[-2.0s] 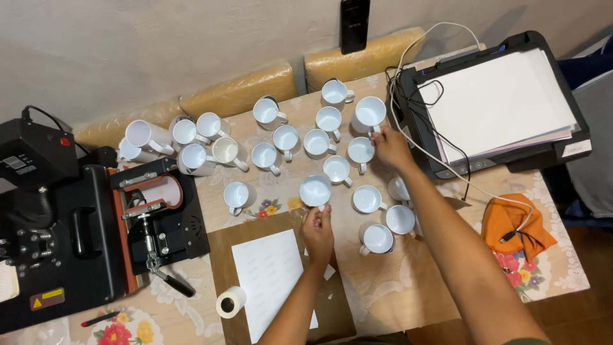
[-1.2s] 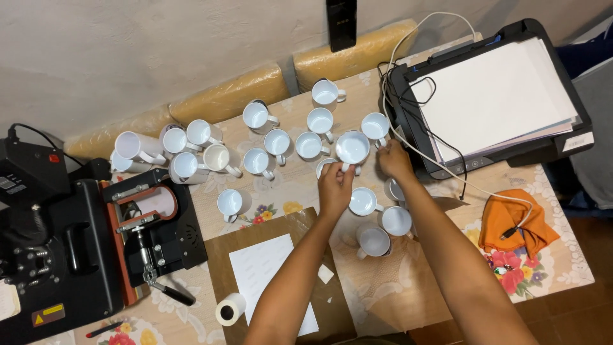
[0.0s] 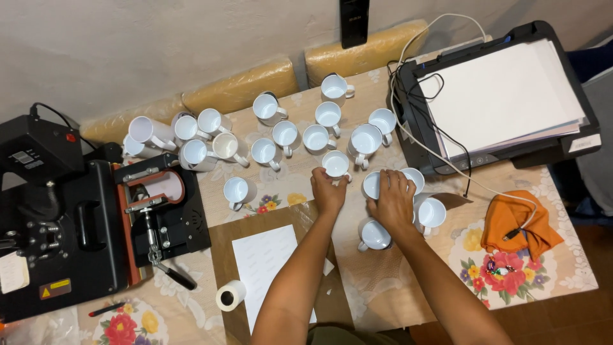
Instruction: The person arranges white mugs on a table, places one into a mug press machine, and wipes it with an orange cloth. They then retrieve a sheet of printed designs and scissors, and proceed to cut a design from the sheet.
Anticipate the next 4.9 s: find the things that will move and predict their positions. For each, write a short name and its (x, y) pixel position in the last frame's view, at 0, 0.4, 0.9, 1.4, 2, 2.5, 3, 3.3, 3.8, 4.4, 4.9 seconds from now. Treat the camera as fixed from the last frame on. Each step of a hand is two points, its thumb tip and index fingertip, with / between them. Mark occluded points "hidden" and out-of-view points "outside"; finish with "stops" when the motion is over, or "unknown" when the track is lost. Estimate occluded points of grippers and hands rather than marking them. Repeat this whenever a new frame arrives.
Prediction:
white mug: (334, 87) (334, 87) (334, 87) (333, 85) (346, 82) (374, 87) (378, 91) stops
white mug: (328, 115) (328, 115) (328, 115) (328, 115) (328, 115) (354, 108) stops
white mug: (315, 138) (315, 138) (315, 138) (315, 138) (319, 134) (333, 126) stops
white mug: (284, 133) (284, 133) (284, 133) (284, 133) (284, 133) (284, 133) (284, 133) (284, 133) (284, 133) (324, 101) (333, 100)
white mug: (263, 151) (263, 151) (263, 149) (266, 149) (266, 149) (266, 149) (266, 149) (266, 149) (271, 149) (291, 132) (312, 121)
white mug: (265, 107) (265, 107) (265, 107) (265, 107) (265, 107) (265, 107) (265, 107) (265, 107) (271, 107) (324, 74) (345, 74)
left hand: (346, 178)/(325, 171) (343, 181)/(326, 168) (279, 167)/(263, 156) (308, 159)/(308, 141) (316, 149)/(318, 151) (329, 141)/(335, 144) (304, 155)/(304, 148) (281, 170)/(271, 169) (288, 162)/(289, 164) (302, 151)/(304, 152) (321, 144)/(320, 147)
right hand: (372, 199)/(383, 172) (361, 227)/(370, 204) (317, 175)/(316, 151) (332, 105)/(328, 94) (346, 98)/(346, 97) (368, 100)/(374, 97) (297, 118)/(292, 107) (282, 122)/(269, 107) (285, 125)/(282, 116) (329, 92)/(332, 86) (342, 94)/(352, 84)

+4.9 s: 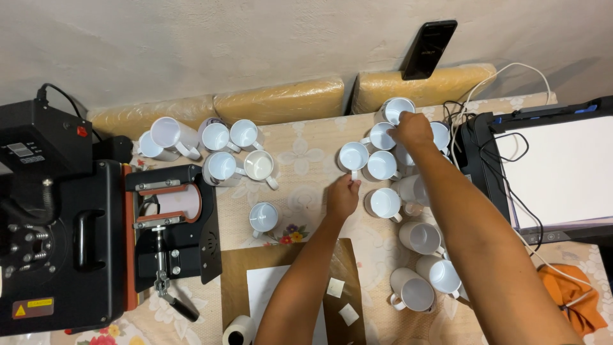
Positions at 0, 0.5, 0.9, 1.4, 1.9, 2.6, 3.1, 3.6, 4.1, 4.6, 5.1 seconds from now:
white mug: (263, 217) (263, 217) (260, 221) (270, 195) (328, 131) (351, 123) stops
cream mug: (259, 165) (259, 165) (257, 169) (324, 199) (355, 203) stops
white mug: (244, 133) (244, 133) (244, 133) (244, 133) (244, 133) (244, 133) (244, 133) (276, 132) (322, 156) (322, 170) (322, 170)
white mug with paper wrap: (221, 167) (221, 167) (221, 167) (221, 167) (221, 167) (221, 167) (221, 167) (219, 169) (269, 169) (311, 131) (317, 132)
left hand: (358, 183)/(355, 185) (293, 228)/(289, 226) (280, 233)/(244, 215) (284, 203)/(257, 187) (339, 147)/(318, 126) (320, 152)/(303, 142) (240, 189)/(226, 191) (239, 185)/(227, 176) (275, 188)/(271, 185) (306, 148)/(305, 144) (241, 149)/(223, 139)
right hand: (390, 133)/(402, 123) (321, 162)/(325, 147) (261, 191)/(266, 192) (325, 223)/(327, 225) (350, 228)/(347, 230) (327, 221)/(339, 206) (255, 163)/(256, 153) (275, 160)/(274, 154) (308, 183)/(314, 178) (298, 237)/(309, 220) (301, 262)/(301, 248)

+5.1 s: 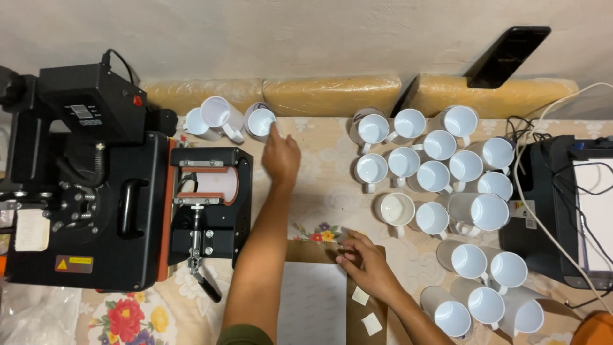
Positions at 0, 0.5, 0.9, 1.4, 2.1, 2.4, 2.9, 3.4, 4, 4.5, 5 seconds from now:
white mug with paper wrap: (261, 122) (300, 134) (339, 215) (336, 204) (351, 207) (356, 210) (335, 187) (364, 215) stops
tall frosted mug: (220, 113) (220, 113) (220, 113) (220, 113) (220, 113) (220, 113) (220, 113) (220, 113) (220, 113) (221, 112) (270, 121)
left hand: (289, 136)/(272, 123) (317, 161)/(307, 150) (319, 234)/(329, 220) (336, 238)/(329, 217) (346, 222)/(343, 211) (352, 226)/(348, 216) (349, 215)/(331, 202) (370, 244)/(358, 229) (300, 184)/(284, 172) (244, 119)/(198, 104) (287, 133)/(253, 107)
right hand: (339, 260)/(339, 246) (340, 265)/(339, 253) (347, 228)/(347, 192) (344, 238)/(340, 183) (358, 235)/(352, 220) (358, 233)/(354, 206) (362, 245)/(362, 225) (364, 278)/(364, 264) (360, 277)/(362, 263) (363, 281)/(364, 269) (360, 288)/(359, 277)

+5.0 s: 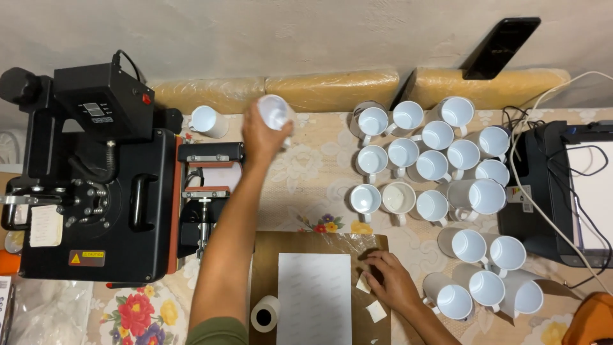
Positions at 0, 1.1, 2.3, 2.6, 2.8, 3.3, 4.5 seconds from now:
tall frosted mug: (274, 113) (349, 135) stops
small white mug: (206, 121) (206, 121) (301, 141) (334, 178) (338, 179) (335, 183) (335, 183)
black mug press: (209, 195) (209, 195) (209, 195) (209, 195) (209, 195) (209, 195) (229, 195)
left hand: (290, 124)/(257, 99) (326, 127)/(292, 103) (312, 155)/(305, 153) (343, 191)/(339, 182) (351, 191)/(346, 187) (254, 253)/(242, 249) (202, 250)/(204, 246)
right hand: (364, 274)/(363, 263) (375, 275)/(374, 264) (365, 277)/(362, 268) (377, 291)/(376, 282) (385, 302)/(384, 290) (354, 299)/(353, 288) (259, 206)/(265, 199)

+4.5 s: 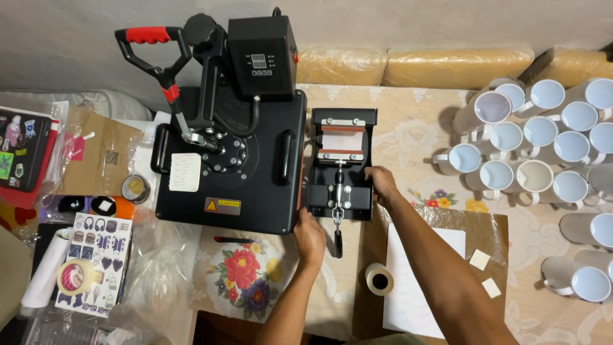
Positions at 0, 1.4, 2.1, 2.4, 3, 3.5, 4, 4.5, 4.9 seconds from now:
black mug press: (341, 164) (365, 150) (365, 151) (366, 150) (369, 148) (367, 154) stops
left hand: (311, 215)/(311, 211) (333, 202)/(334, 199) (333, 203)/(333, 198) (332, 201)/(332, 198) (335, 201)/(335, 196) (343, 222)/(332, 209) (348, 264)/(340, 249) (401, 303)/(389, 285) (429, 323)/(420, 305)
right hand: (363, 179)/(363, 173) (387, 166)/(388, 159) (386, 164)/(388, 160) (387, 164)/(387, 159) (392, 151)/(394, 156) (419, 202)/(418, 201) (445, 290)/(443, 287) (491, 337)/(491, 335) outside

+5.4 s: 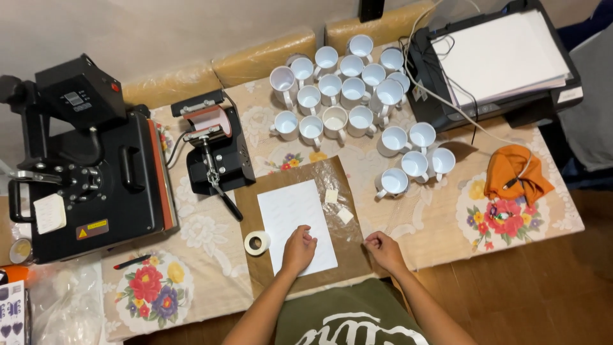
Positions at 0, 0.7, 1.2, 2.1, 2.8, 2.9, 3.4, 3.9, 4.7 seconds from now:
orange cloth: (515, 174) (515, 174) (515, 174) (511, 169) (525, 172) (542, 162) (600, 166) (457, 242) (435, 214)
white USB printer cable: (450, 104) (450, 104) (450, 104) (449, 121) (463, 113) (456, 117) (459, 146) stops
left hand: (314, 240)/(309, 229) (359, 237)/(351, 228) (390, 210)/(376, 196) (378, 238)/(373, 237) (377, 242)/(372, 242) (377, 242)/(372, 242) (384, 233)/(383, 231) (422, 222)/(432, 219) (415, 239)/(402, 225)
right hand: (365, 245)/(366, 241) (410, 220)/(410, 219) (421, 224)/(421, 222) (501, 185)/(510, 183) (542, 154)/(558, 163) (565, 147)/(585, 152) outside (475, 205)/(468, 194) (432, 153)/(430, 152)

